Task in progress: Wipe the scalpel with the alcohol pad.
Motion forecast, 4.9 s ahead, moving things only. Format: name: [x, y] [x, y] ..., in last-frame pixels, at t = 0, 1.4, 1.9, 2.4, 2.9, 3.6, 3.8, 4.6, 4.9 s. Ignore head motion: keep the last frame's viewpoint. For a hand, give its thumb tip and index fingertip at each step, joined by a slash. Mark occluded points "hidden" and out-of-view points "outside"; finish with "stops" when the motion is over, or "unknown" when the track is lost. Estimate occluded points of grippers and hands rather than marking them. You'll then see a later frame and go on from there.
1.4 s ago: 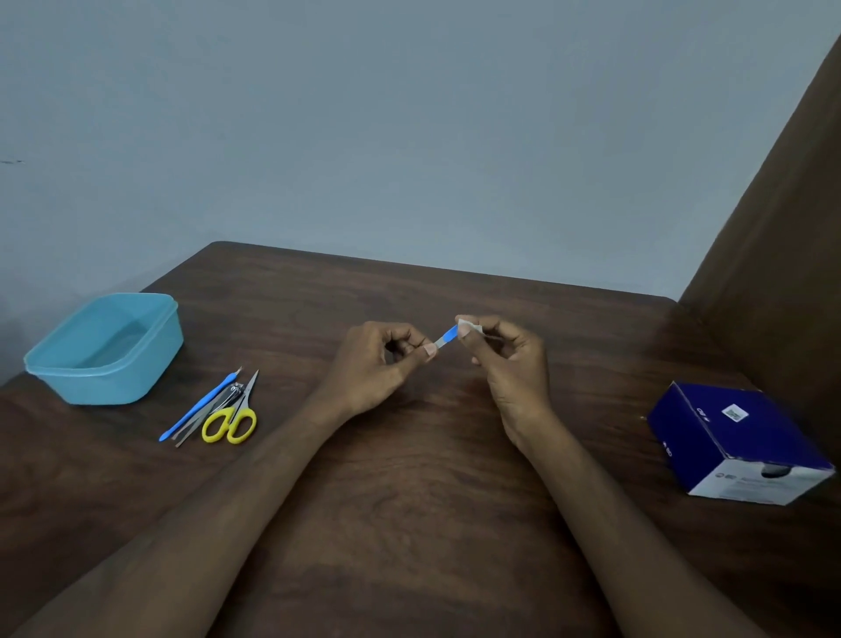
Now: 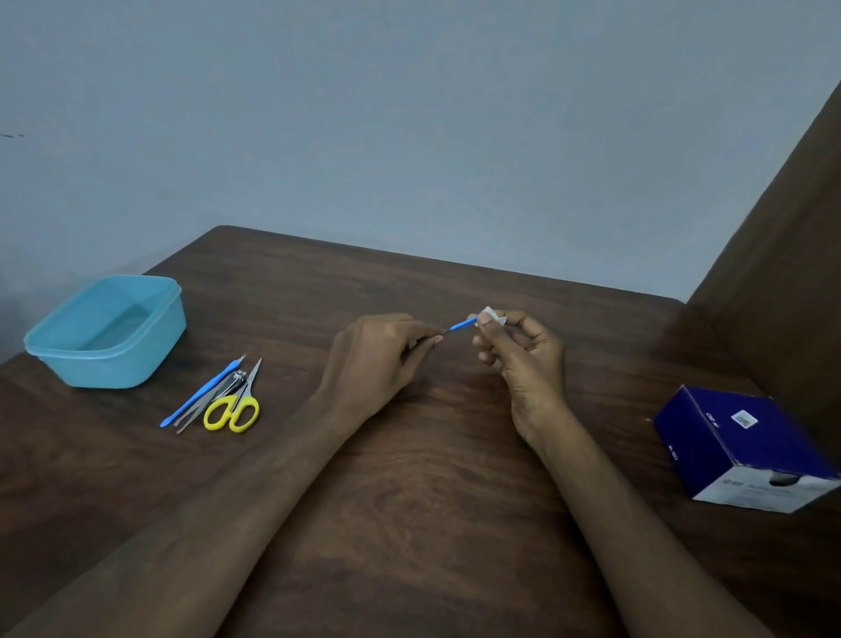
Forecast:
metal nail file with blue handle: [444, 332] [446, 328] [458, 338] [455, 334] [459, 337] [455, 338] [465, 347] [451, 337] [452, 340]
small white alcohol pad: [493, 317] [467, 317] [481, 315] [473, 324] [488, 306] [477, 318] [503, 313] [475, 324] [507, 316]
left hand: [438, 333]/[442, 328] [439, 328]/[443, 347] [453, 341]/[459, 353] [447, 331]/[458, 347] [452, 333]/[464, 350] [456, 345]/[454, 359] [460, 354]/[458, 367] [450, 334]/[437, 351] [447, 342]/[432, 353]
right hand: [483, 316]/[486, 320] [467, 317]/[471, 311] [479, 316]/[484, 295] [473, 325]/[474, 322] [487, 313]/[479, 305] [472, 322]/[471, 327] [494, 316]/[492, 321] [473, 324]/[472, 328] [504, 316]/[507, 311]

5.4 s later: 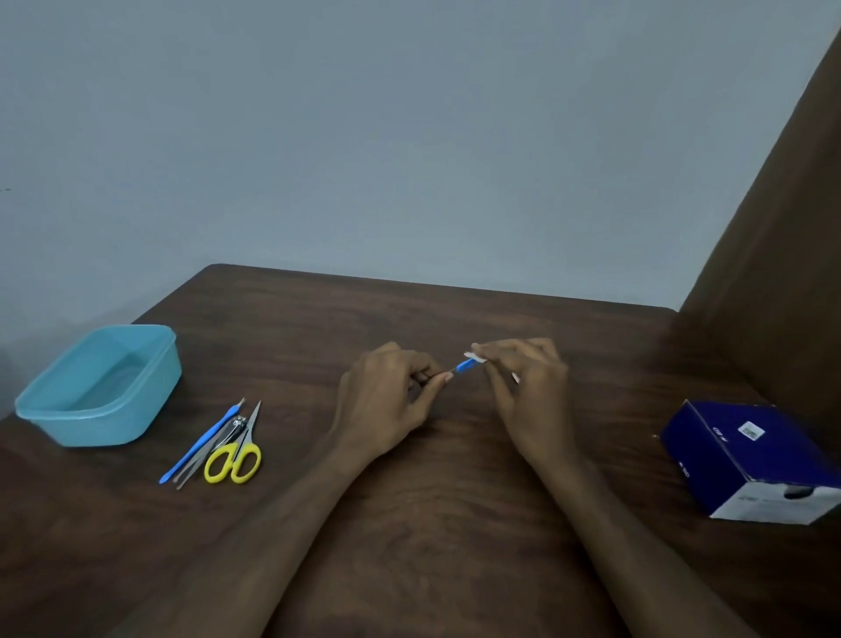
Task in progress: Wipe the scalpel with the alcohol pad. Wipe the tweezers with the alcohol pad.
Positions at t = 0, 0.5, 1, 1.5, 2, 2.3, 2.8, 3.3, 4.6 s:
metal nail file with blue handle: [455, 371] [467, 365] [466, 380] [442, 353] [445, 351] [420, 360] [161, 331] hidden hidden
small white alcohol pad: [476, 357] [463, 357] [492, 357] [466, 371] [467, 371] [455, 376] [289, 381] [305, 390] [292, 402]
left hand: [447, 375]/[431, 384] [455, 372]/[445, 380] [460, 382]/[453, 384] [439, 355]/[440, 360] [442, 368]/[444, 373] [404, 375]/[404, 379] [129, 356]/[133, 359] [90, 388]/[64, 382] [158, 440]/[145, 433]
right hand: [488, 364]/[475, 347] [468, 375]/[462, 372] [489, 358]/[488, 356] [457, 379]/[460, 373] [459, 376]/[462, 371] [450, 377]/[452, 379] [280, 378]/[283, 385] [295, 386]/[300, 397] [282, 399]/[287, 407]

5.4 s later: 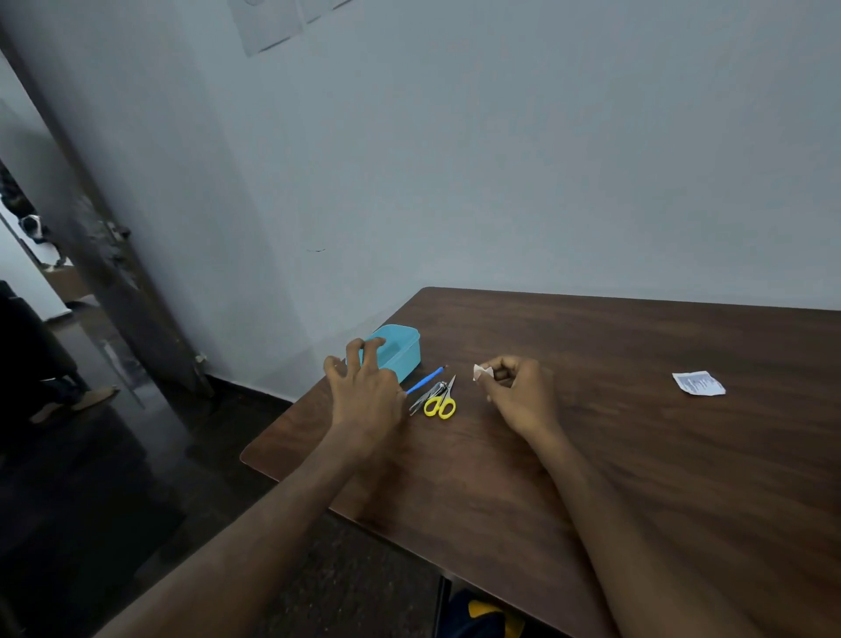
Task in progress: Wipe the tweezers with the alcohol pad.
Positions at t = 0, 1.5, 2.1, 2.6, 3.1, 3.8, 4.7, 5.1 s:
small white alcohol pad: [482, 372] [574, 349] [584, 345] [601, 329] [597, 331] [600, 330] [584, 351] [616, 327]
slim blue cuticle tool with metal tip: [420, 383] [583, 337] [591, 339] [588, 349] [589, 346] [589, 347] stops
left hand: [396, 388]/[389, 392] [571, 356]/[559, 360] [572, 364]/[563, 367] [570, 366]/[573, 365] stops
right hand: [474, 369]/[478, 375] [566, 349]/[572, 354] [577, 347]/[588, 341] [600, 326]/[589, 341] [593, 331]/[593, 340] [596, 329]/[587, 342] [578, 353]/[589, 341] [610, 327]/[594, 340]

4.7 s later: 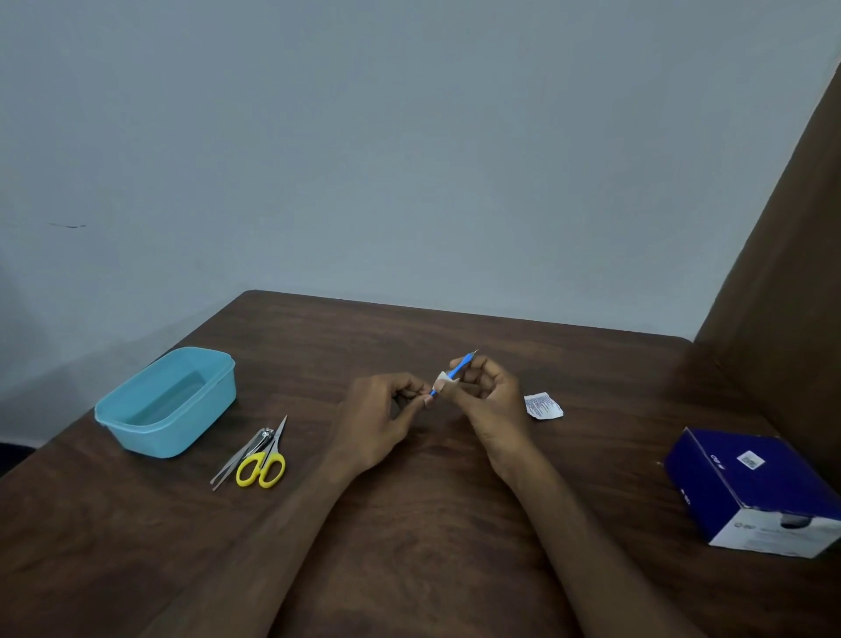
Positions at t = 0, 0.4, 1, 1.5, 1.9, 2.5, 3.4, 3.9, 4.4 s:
small white alcohol pad: [443, 380] [474, 352] [450, 366] [440, 385] [445, 374] [440, 380] [439, 382] [441, 381] [462, 356]
left hand: [426, 400]/[431, 397] [427, 400]/[430, 396] [429, 399]/[432, 395] [430, 398]/[433, 396] [424, 394]/[430, 405] [425, 396]/[431, 407] [425, 392]/[433, 407] [425, 395]/[432, 414] [426, 395]/[437, 410]
right hand: [437, 383]/[448, 369] [468, 352]/[452, 366] [446, 365]/[447, 375] [431, 384]/[440, 369] [438, 373]/[443, 372] [434, 377]/[442, 379] [432, 380]/[443, 376] [431, 382]/[441, 381] [455, 352]/[452, 377]

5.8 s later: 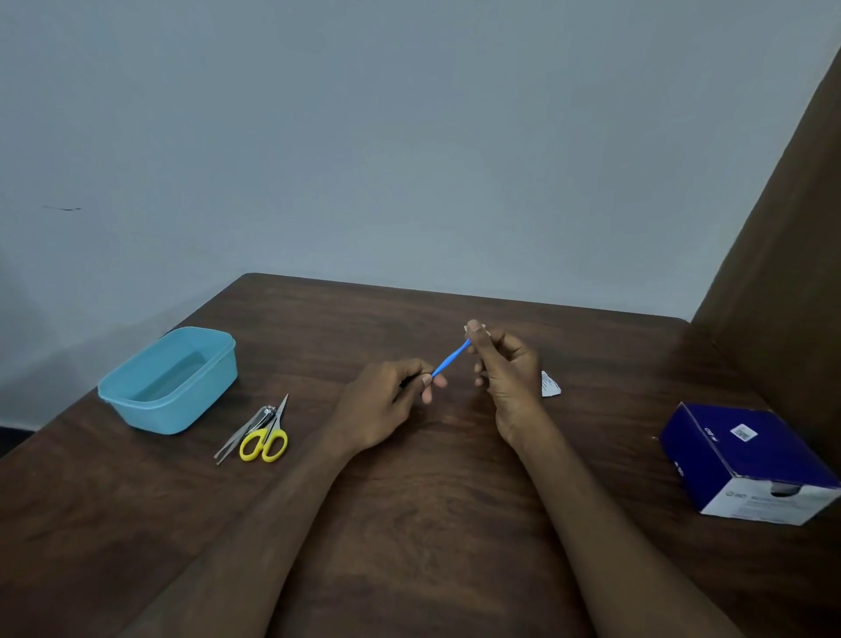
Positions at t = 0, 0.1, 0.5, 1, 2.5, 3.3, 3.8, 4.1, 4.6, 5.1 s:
small white alcohol pad: [474, 328] [486, 323] [469, 342] [463, 335] [421, 370] [426, 367] [429, 364] [431, 366] [427, 364] [435, 353]
slim blue cuticle tool with metal tip: [451, 358] [452, 356] [448, 352] [447, 353] [427, 362] [423, 364] [430, 361] [432, 364] [428, 361] [436, 355]
left hand: [424, 374]/[441, 386] [424, 373]/[441, 388] [422, 371]/[437, 383] [419, 371]/[434, 382] [400, 334]/[413, 326] [396, 346]/[397, 350] [405, 337]/[405, 342] [409, 337]/[403, 346] [406, 334]/[399, 348] [405, 335]/[395, 353]
right hand: [471, 323]/[470, 343] [480, 318]/[474, 328] [462, 347]/[466, 345] [457, 341]/[460, 340] [420, 364]/[417, 393] [424, 368]/[418, 352] [426, 367]/[434, 384] [415, 377]/[436, 383] [431, 363]/[434, 370] [431, 354]/[427, 349]

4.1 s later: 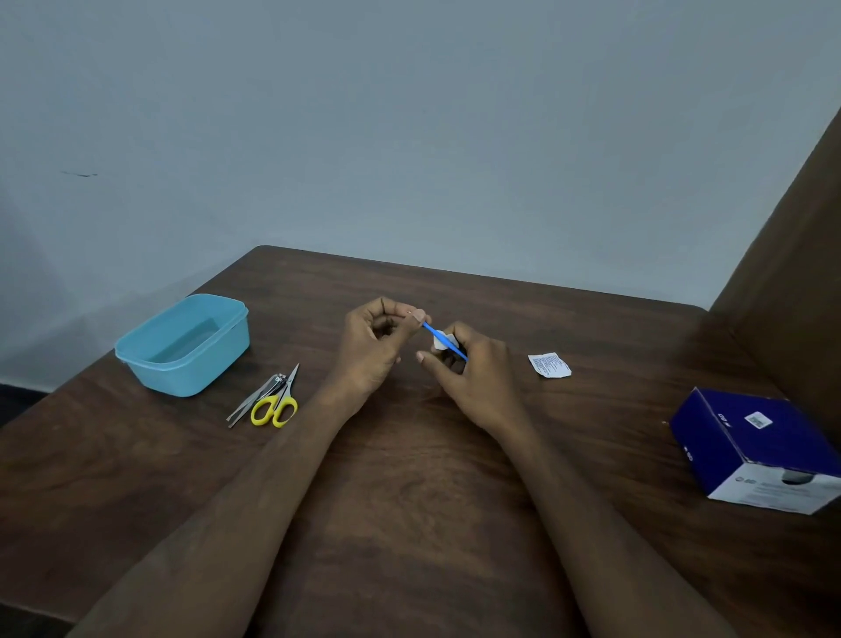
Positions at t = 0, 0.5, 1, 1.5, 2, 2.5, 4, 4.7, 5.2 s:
small white alcohol pad: [442, 342] [437, 340] [445, 329] [440, 337] [458, 360] hidden [450, 356] [456, 354] [463, 354]
slim blue cuticle tool with metal tip: [443, 339] [438, 337] [447, 331] [444, 335] [443, 348] [423, 324] [441, 350] stops
left hand: [420, 312]/[414, 320] [418, 309]/[410, 323] [416, 310]/[405, 327] [426, 331]/[428, 329] [436, 348]/[439, 342] [409, 321]/[411, 324] [430, 345]/[432, 338] [437, 342]/[429, 345] [422, 318]/[408, 359]
right hand: [425, 352]/[446, 358] [442, 339]/[444, 346] [442, 330]/[438, 325] [439, 339]/[442, 325] [455, 338]/[457, 337] [452, 373]/[458, 358] [479, 357]/[461, 329] [459, 358]/[458, 355] [466, 357]/[461, 346]

